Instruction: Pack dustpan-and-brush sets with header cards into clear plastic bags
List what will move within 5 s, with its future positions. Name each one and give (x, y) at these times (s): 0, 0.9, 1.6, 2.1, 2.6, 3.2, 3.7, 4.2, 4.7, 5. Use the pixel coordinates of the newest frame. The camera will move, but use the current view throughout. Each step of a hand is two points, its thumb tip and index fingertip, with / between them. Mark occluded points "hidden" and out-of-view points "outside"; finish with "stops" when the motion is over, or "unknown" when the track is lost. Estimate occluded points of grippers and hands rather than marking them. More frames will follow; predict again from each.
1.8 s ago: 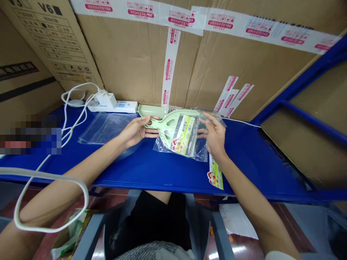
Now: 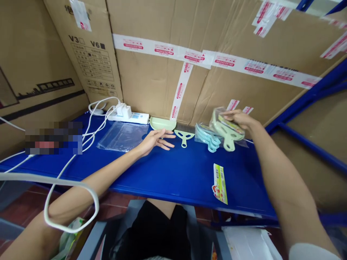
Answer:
bagged green dustpan-and-brush set: (227, 127) (208, 131) (210, 133) stops
green dustpan: (163, 124) (163, 124) (163, 125) (163, 131) (178, 157) (177, 157) (181, 162) (182, 159) stops
small green brush with grey bristles: (184, 135) (184, 135) (185, 137) (189, 136) (197, 139) (191, 146) (192, 146) (192, 145) (180, 155) (178, 155)
left hand: (168, 128)/(173, 133) (167, 128)/(170, 135) (163, 142)/(160, 140) (165, 140)/(157, 145) (159, 153)/(158, 153) (161, 154)/(163, 151) (168, 158)/(168, 153) (171, 157)/(172, 142) (173, 147)/(172, 143) (172, 148)/(168, 142)
right hand: (223, 118)/(221, 116) (212, 138)/(209, 131) (186, 151)/(180, 151) (201, 137)/(199, 138) (214, 130)/(215, 131) (203, 139)/(200, 134) unknown

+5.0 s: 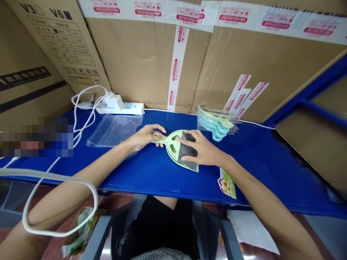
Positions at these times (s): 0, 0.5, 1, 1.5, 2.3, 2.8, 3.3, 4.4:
green dustpan: (181, 150) (179, 127) (177, 149) (176, 150) (173, 149) (178, 157) (178, 159) (178, 155)
small green brush with grey bristles: (177, 147) (175, 127) (174, 145) (173, 147) (169, 150) (177, 158) stops
yellow-green printed header card: (227, 183) (227, 183) (226, 177) (207, 162) (199, 136) (186, 138) (176, 149) (178, 147)
left hand: (170, 139)/(166, 132) (165, 128)/(157, 123) (165, 133)/(163, 127) (165, 140)/(165, 135) (168, 150)/(172, 138) (172, 136)/(175, 130) (169, 145)/(172, 142) (170, 148)/(179, 145)
right hand: (182, 158)/(175, 139) (200, 123)/(205, 109) (227, 166)/(222, 152) (205, 153)/(200, 148) (194, 135)/(199, 135) (192, 134)/(195, 131) (184, 149)/(183, 147) (172, 196)/(172, 200)

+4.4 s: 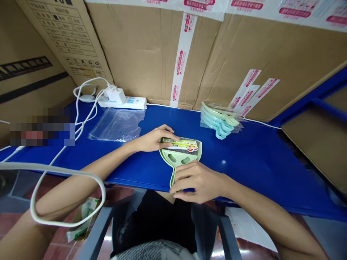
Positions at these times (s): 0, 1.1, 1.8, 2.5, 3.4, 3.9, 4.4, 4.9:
green dustpan: (181, 153) (183, 142) (182, 142) (180, 139) (178, 161) (180, 172) (191, 138) (203, 118)
small green brush with grey bristles: (179, 155) (184, 145) (183, 144) (181, 143) (180, 165) (181, 177) (189, 141) (199, 119)
yellow-green printed header card: (181, 145) (179, 135) (179, 135) (178, 134) (177, 151) (181, 160) (197, 134) (214, 116)
clear plastic bag: (117, 124) (117, 124) (117, 124) (117, 124) (117, 124) (117, 124) (128, 127) (160, 162)
left hand: (172, 146)/(181, 143) (170, 137)/(178, 136) (170, 133)/(176, 130) (166, 119)/(168, 121) (173, 144)/(180, 139) (177, 139)/(180, 142) (132, 126)/(126, 120) (163, 151)/(169, 142)
right hand: (173, 194)/(173, 198) (201, 169)/(196, 169) (192, 144)/(197, 128) (195, 137)/(191, 131) (196, 128)/(187, 129) (182, 142)/(176, 139) (200, 129)/(195, 124) (215, 118)/(218, 108)

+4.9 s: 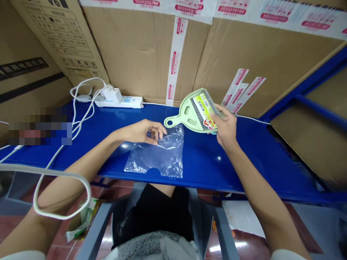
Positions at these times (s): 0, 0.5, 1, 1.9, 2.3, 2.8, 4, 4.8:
green dustpan: (196, 113) (188, 129) (174, 136) (192, 115) (189, 115) (188, 117) (191, 117) (181, 126)
small green brush with grey bristles: (193, 115) (185, 131) (172, 139) (189, 115) (185, 116) (184, 118) (185, 116) (176, 125)
yellow-green printed header card: (205, 111) (194, 124) (181, 131) (201, 114) (197, 115) (195, 116) (199, 118) (187, 128)
clear plastic bag: (156, 153) (152, 162) (153, 161) (174, 121) (172, 121) (174, 122) (166, 114) (169, 124)
left hand: (159, 145)/(165, 137) (165, 145)/(167, 143) (166, 136)/(169, 132) (168, 129)/(162, 102) (163, 118)/(160, 105) (164, 119)/(165, 110) (158, 112)/(163, 106) (162, 119)/(165, 110)
right hand: (207, 114)/(210, 104) (197, 125)/(196, 115) (184, 131)/(183, 125) (203, 115)/(209, 111) (200, 117)/(206, 112) (201, 119)/(206, 113) (198, 121)/(199, 105) (188, 132)/(185, 115)

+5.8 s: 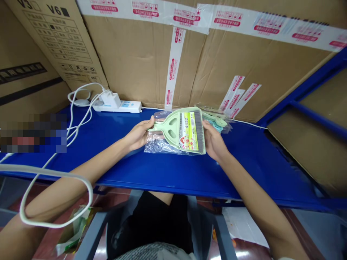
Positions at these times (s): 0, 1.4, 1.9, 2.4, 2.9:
clear plastic bag: (171, 134) (183, 131) stops
right hand: (201, 120)/(194, 117) (199, 124)/(208, 121) (196, 126)/(198, 125) (200, 124)/(202, 122) (200, 125)/(202, 116)

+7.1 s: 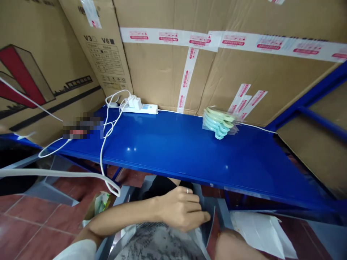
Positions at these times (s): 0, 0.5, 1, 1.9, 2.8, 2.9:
left hand: (205, 216)/(203, 216) (234, 78)/(235, 84) (171, 122)/(171, 123) (169, 122)/(169, 123) stops

